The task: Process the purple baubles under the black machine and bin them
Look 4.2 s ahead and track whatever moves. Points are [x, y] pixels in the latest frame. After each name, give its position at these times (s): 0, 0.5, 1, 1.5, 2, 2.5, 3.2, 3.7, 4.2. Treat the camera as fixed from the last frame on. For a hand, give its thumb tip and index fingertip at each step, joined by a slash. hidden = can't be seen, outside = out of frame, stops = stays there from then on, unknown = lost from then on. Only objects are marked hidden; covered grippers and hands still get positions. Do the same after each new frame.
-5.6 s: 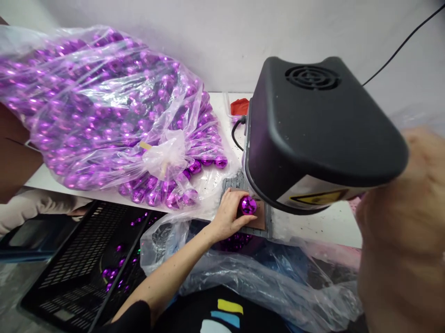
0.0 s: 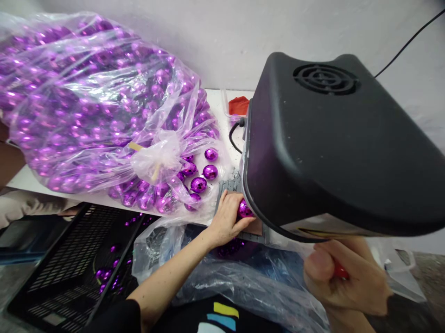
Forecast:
purple bauble: [245, 209] [245, 208] [247, 208] [227, 250] hidden hidden hidden hidden hidden
purple bauble: [210, 172] [210, 172] [210, 172] [210, 172] [208, 170] [231, 203] [246, 209] stops
red drill press lever handle: [339, 269] [316, 258] [422, 230] [423, 189] [424, 149] [426, 159] [430, 154] hidden hidden
left hand: [254, 218]/[254, 202] [255, 218]/[253, 201] [254, 218]/[251, 201] [239, 254]/[242, 219] [215, 177]/[214, 164] [235, 205]/[232, 194] [249, 217]/[251, 202] [252, 220]/[250, 201] [253, 220]/[252, 201]
right hand: [312, 247]/[307, 238] [293, 235]/[292, 228] [389, 196]/[364, 193] [378, 142]/[353, 158] [372, 137]/[353, 155] [360, 142]/[356, 158] [378, 137]/[355, 155] [392, 132]/[356, 153] unknown

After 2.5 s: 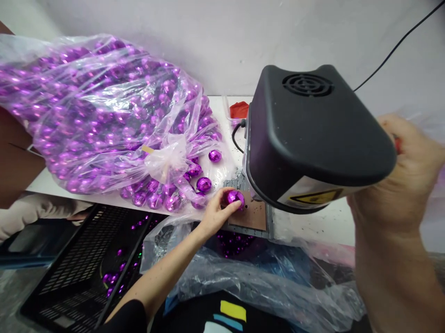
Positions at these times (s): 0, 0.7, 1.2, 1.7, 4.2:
purple bauble: [235, 199] [250, 205] [250, 205] [250, 205] hidden
left hand: [240, 200]/[236, 192] [253, 213]/[254, 198] [256, 215]/[253, 197] [257, 214]/[255, 198] [212, 188]/[211, 175]
right hand: [344, 134]/[344, 149] [357, 128]/[342, 146] [365, 124]/[343, 145] unknown

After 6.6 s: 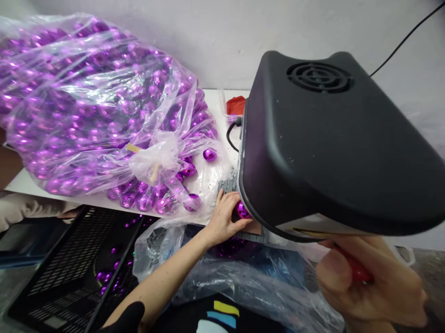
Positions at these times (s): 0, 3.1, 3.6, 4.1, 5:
purple bauble: [192, 203] [204, 198] [201, 185] [212, 204] [242, 207]
left hand: [253, 220]/[251, 200] [209, 191]/[210, 183] [202, 182]/[206, 172] [207, 194]/[218, 198] [248, 217]/[247, 199]

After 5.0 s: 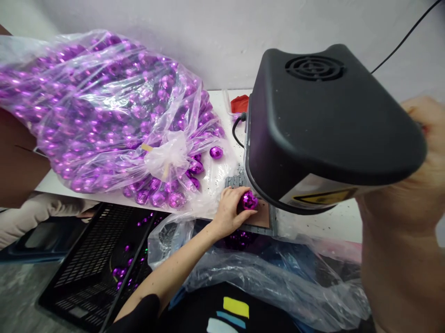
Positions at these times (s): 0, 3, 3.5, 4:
purple bauble: [249, 201] [251, 207] [222, 248] hidden
purple bauble: [216, 153] [216, 153] [216, 153] [217, 163]
red drill press lever handle: [423, 130] [431, 149] hidden hidden
left hand: [255, 211]/[254, 193] [259, 216]/[254, 197] [235, 199]/[236, 187] [224, 169]/[223, 155]
right hand: [375, 112]/[358, 139] [379, 122]/[359, 142] unknown

